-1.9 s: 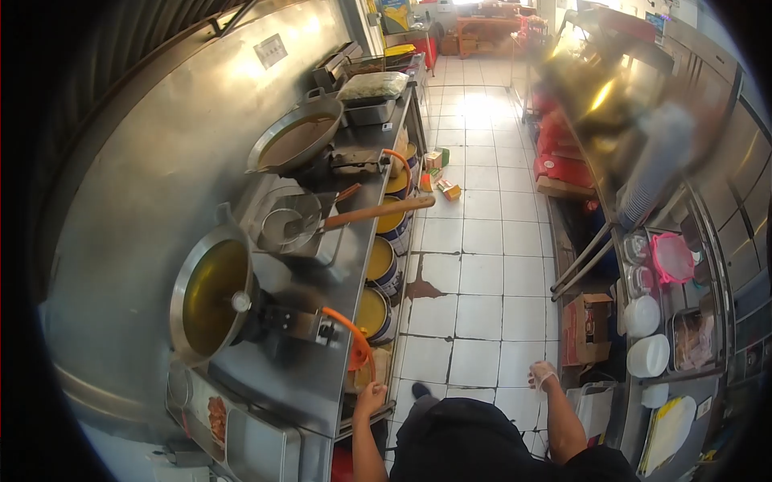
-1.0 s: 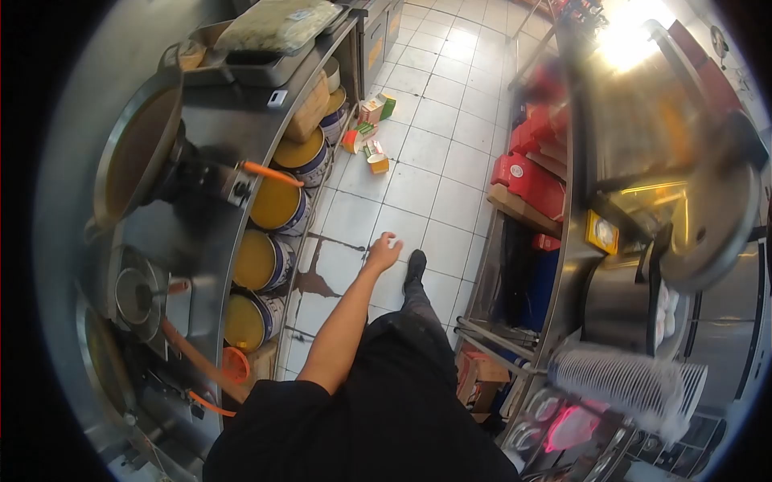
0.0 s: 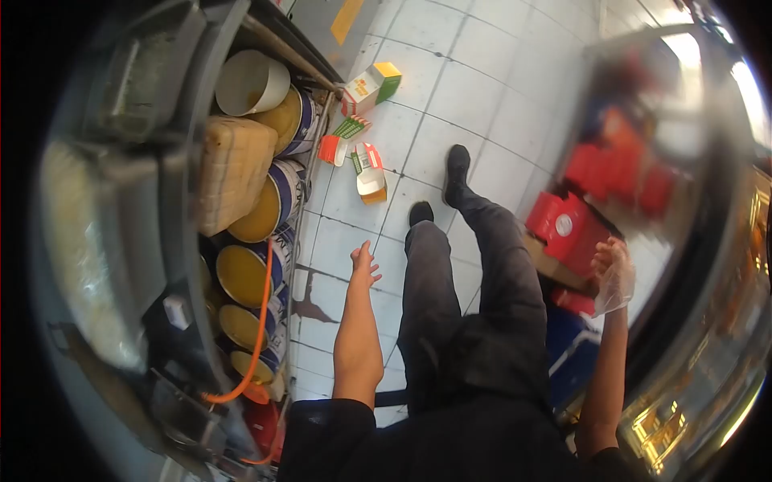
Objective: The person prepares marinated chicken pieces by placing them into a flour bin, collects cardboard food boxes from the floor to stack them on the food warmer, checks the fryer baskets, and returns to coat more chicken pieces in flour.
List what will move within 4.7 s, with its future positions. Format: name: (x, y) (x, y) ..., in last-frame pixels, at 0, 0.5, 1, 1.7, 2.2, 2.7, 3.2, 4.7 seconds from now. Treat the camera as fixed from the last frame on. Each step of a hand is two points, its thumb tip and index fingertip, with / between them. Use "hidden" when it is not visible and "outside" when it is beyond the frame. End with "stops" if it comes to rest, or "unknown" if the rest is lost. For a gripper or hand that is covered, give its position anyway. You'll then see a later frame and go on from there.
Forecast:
orange and yellow cardboard food boxes: (369, 176) (367, 173) (356, 143) (349, 137) (358, 138) (391, 82) (389, 66) (381, 107)
orange cardboard food boxes with green flaps: (340, 141) (340, 141) (340, 141) (335, 138) (347, 138) (384, 77) (383, 67) (379, 112)
left hand: (370, 242)/(361, 249) (368, 190)/(365, 202) (350, 158)/(340, 155) (346, 149)/(321, 140) (339, 154)/(328, 149) (359, 87)/(351, 80) (375, 81)/(382, 67) (370, 112)/(363, 122)
right hand: (616, 240)/(611, 236) (419, 76)/(416, 72) (400, 79)/(398, 76) (423, 77)/(421, 76) (430, 84)/(427, 83) (452, 70)/(448, 67) (456, 68)/(453, 66) (437, 73)/(433, 76)

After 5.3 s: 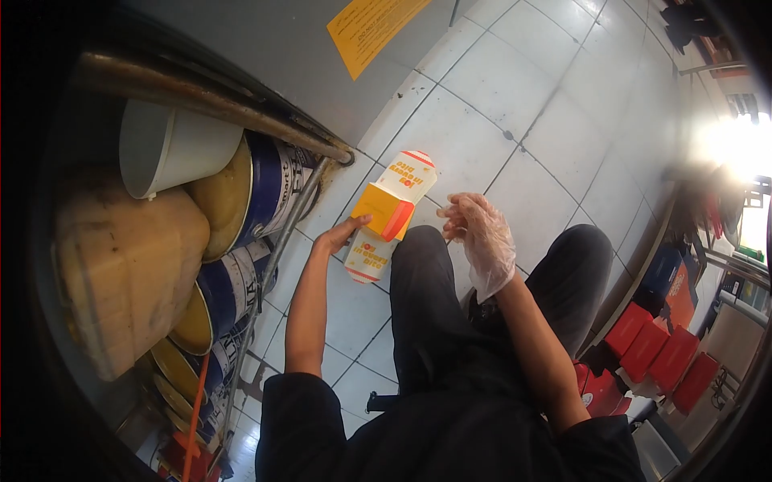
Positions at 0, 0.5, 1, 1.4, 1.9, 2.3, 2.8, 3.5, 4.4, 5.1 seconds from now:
orange and yellow cardboard food boxes: (392, 199) (396, 190) (561, 200) hidden hidden hidden hidden hidden hidden hidden
orange cardboard food boxes with green flaps: (390, 200) (395, 194) (604, 207) hidden hidden hidden hidden hidden hidden hidden
green, yellow and white stack of food boxes: (370, 253) (395, 273) hidden hidden hidden hidden hidden hidden hidden hidden
left hand: (369, 219)/(368, 218) (380, 218)/(370, 198) outside/(501, 248) unknown
right hand: (466, 200)/(454, 202) (522, 231)/(508, 229) (726, 330)/(721, 316) outside outside outside outside outside outside outside

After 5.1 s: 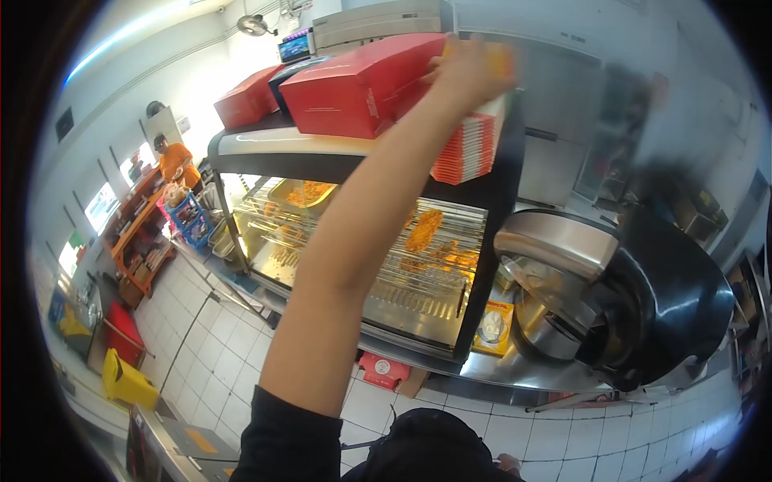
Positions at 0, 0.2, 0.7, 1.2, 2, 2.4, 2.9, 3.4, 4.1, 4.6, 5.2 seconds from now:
orange and yellow cardboard food boxes: (492, 63) (493, 60) (481, 59) (481, 41) (491, 60) (499, 59) (499, 59) hidden hidden hidden hidden
orange cardboard food boxes with green flaps: (492, 60) (493, 58) (481, 56) (482, 38) (491, 57) hidden hidden hidden hidden hidden hidden
green, yellow and white stack of food boxes: (472, 135) (468, 129) (473, 129) (476, 122) (473, 104) (477, 109) (477, 109) hidden hidden hidden hidden
left hand: (517, 87)/(473, 36) (514, 86)/(471, 40) (506, 97)/(450, 43) (507, 83)/(451, 25) (499, 52)/(469, 32) (509, 53)/(476, 27) (299, 428)/(294, 429) outside outside outside (128, 426)/(125, 430)
right hand: (491, 462)/(498, 457) (493, 463)/(500, 458) (499, 454)/(501, 454) (501, 456)/(499, 457) (499, 463)/(499, 463) (503, 457)/(501, 459) (460, 418)/(461, 420) (287, 395)/(290, 396) (224, 367)/(228, 367) (186, 386)/(189, 387) (185, 388)/(189, 387)

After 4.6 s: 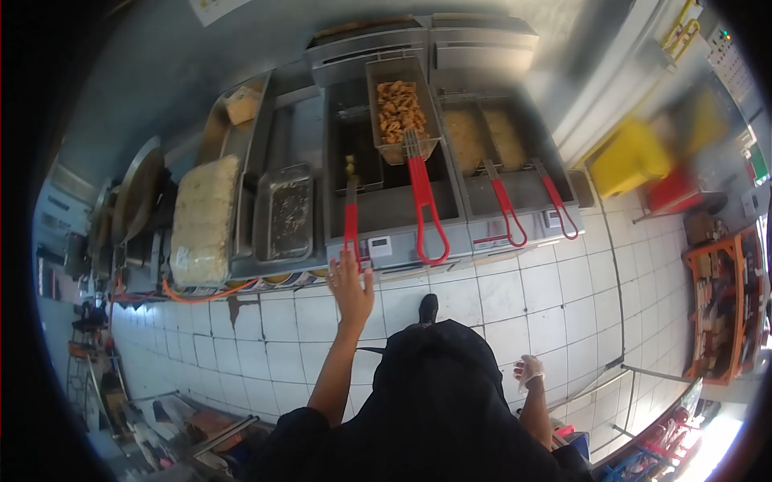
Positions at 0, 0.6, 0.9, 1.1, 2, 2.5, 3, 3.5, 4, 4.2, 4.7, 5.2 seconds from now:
red-handled fryer basket of pale food: (466, 139) (470, 126) (476, 126) (484, 125) (508, 125) (505, 127) (504, 124) (499, 125) (502, 124) (499, 130) (469, 154) (469, 154)
left hand: (373, 272)/(351, 251) (529, 242)/(530, 221) (532, 253)/(533, 227) (538, 251)/(539, 224) (604, 240)/(604, 218) (532, 211)/(510, 190) (526, 226)/(503, 210) (517, 230)/(503, 229) (518, 230)/(503, 228) (522, 234)/(503, 232) (403, 332)/(394, 334) (333, 422)/(329, 420)
right hand: (525, 356)/(523, 356) (526, 350)/(524, 352) (547, 333)/(544, 335) (560, 324)/(557, 327) (575, 310)/(574, 312) (577, 297)/(576, 300) (578, 295)/(575, 297) (575, 296)/(574, 299) (575, 293)/(573, 295) (571, 287)/(569, 290) (538, 284)/(538, 286) (440, 319)/(441, 320)

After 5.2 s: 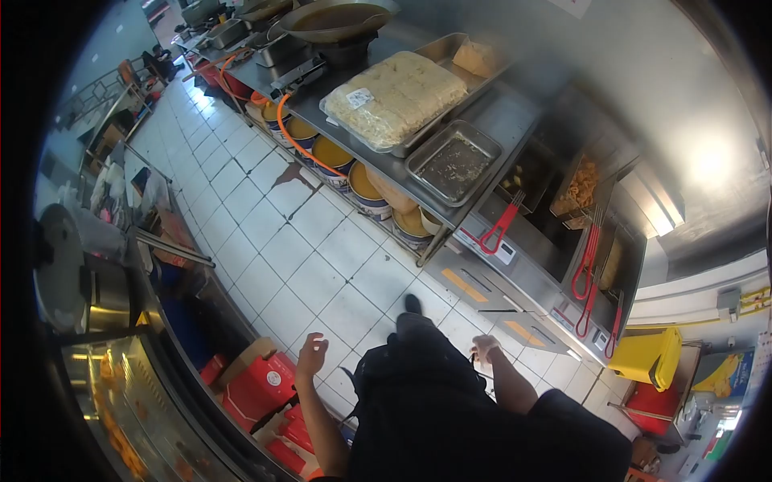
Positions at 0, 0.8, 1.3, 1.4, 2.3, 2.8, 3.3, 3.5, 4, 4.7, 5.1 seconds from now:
left hand: (325, 342)/(319, 336) (243, 324)/(250, 331) (192, 276)/(196, 278) (183, 267)/(186, 269) (157, 159)/(159, 162) (161, 95)/(162, 98) (165, 96)/(167, 100) (173, 81)/(174, 84) (197, 41)/(196, 46) stops
right hand: (474, 340)/(473, 341) (361, 265)/(365, 263) (302, 244)/(302, 246) (278, 243)/(280, 244) (197, 88)/(197, 90) (188, 41)/(188, 44) (209, 34)/(211, 34) (210, 34)/(212, 35) (209, 34)/(211, 35) (199, 32)/(203, 30) (200, 28)/(202, 25)

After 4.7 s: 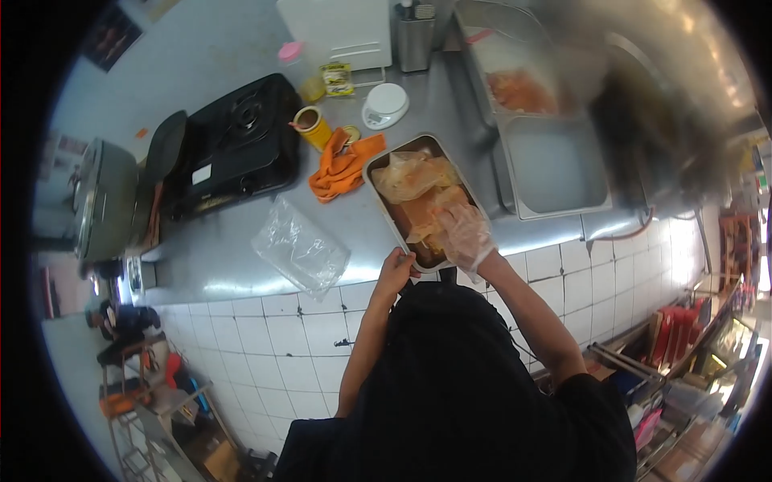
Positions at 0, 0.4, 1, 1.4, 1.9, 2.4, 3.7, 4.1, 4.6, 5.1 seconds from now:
plastic bag of marinated chicken: (439, 222) (447, 226) (419, 201) (424, 192) (413, 181) (420, 184) (413, 190) (413, 187) (424, 204) (424, 193)
left hand: (414, 253)/(410, 260) (413, 252)/(408, 260) (402, 251)/(397, 259) (392, 188)/(394, 192) (388, 151)/(388, 154) (384, 146)/(386, 148) (375, 167)/(373, 167) (374, 170)/(372, 170) (372, 164)/(375, 166) (397, 191)/(399, 196)
right hand: (442, 234)/(439, 213) (461, 222)/(463, 206) (420, 187)/(423, 171) (429, 214)/(433, 204) (415, 185)/(412, 168) (436, 170)/(425, 151) (423, 219)/(441, 179) (419, 219)/(438, 181) (453, 204)/(446, 205) (447, 198)/(459, 190)

